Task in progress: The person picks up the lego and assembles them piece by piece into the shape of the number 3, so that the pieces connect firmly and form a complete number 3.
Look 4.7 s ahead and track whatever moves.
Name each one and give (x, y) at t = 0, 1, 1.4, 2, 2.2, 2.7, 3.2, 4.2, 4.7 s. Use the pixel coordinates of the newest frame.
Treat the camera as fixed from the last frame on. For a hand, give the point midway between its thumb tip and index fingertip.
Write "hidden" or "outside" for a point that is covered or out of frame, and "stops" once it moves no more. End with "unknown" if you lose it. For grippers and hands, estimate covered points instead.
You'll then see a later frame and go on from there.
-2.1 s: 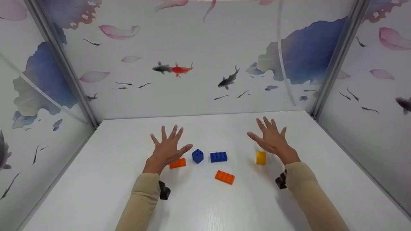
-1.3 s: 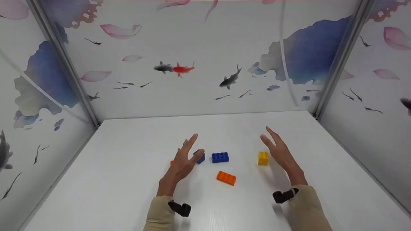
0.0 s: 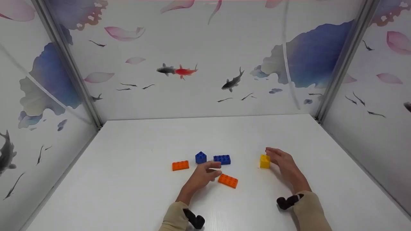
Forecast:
yellow square lego brick: (265, 162) (265, 160) (264, 159) (257, 153) (253, 153) (242, 159) (234, 170) (232, 175) (232, 175)
left hand: (225, 168) (228, 178) stops
right hand: (269, 150) (265, 159) (265, 157) (258, 152) (254, 152) (245, 158) (237, 169) (235, 175) (236, 175)

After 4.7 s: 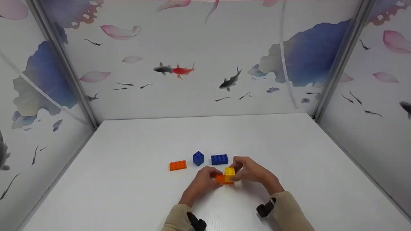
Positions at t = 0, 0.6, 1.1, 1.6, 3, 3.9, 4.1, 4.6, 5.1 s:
long blue lego brick: (220, 159) (220, 159) (220, 159) (220, 159) (220, 159) (221, 160) (224, 156) (226, 151) (224, 159)
right hand: (233, 174) (233, 175) (234, 175) (234, 170) (231, 157) (231, 158) (233, 155) (235, 152) (234, 159)

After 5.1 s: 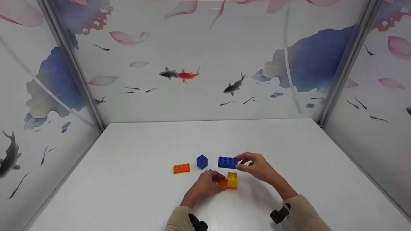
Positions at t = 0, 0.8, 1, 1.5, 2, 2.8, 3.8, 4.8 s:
long blue lego brick: (227, 162) (226, 171) stops
right hand: (238, 163) (236, 172) stops

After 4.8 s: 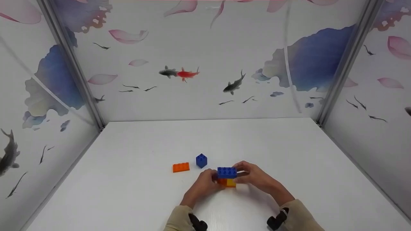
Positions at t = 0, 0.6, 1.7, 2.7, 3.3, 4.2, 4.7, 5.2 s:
blue square lego brick: (202, 160) (202, 160) (202, 160) (205, 156) (218, 157) (228, 161) (231, 164) (232, 165)
left hand: (226, 181) (218, 173) (204, 156) (207, 153) (219, 151) (229, 158) (232, 162) (234, 163)

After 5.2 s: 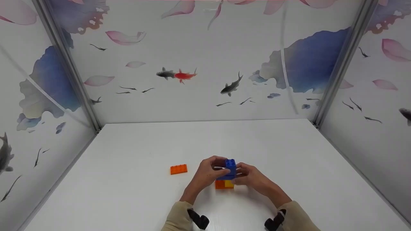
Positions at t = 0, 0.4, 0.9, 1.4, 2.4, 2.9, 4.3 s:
left hand: (231, 164) (232, 165) (232, 166) (232, 166) (232, 167) (219, 154) (176, 160)

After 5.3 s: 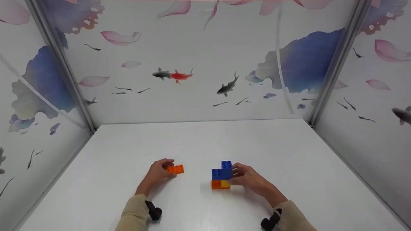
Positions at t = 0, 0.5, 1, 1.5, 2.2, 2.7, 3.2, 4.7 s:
flat orange lego brick: (175, 169) (176, 168) (191, 158) (207, 155) (219, 159) (222, 161) stops
left hand: (179, 168) (179, 166) (194, 157) (209, 153) (221, 157) (223, 159) stops

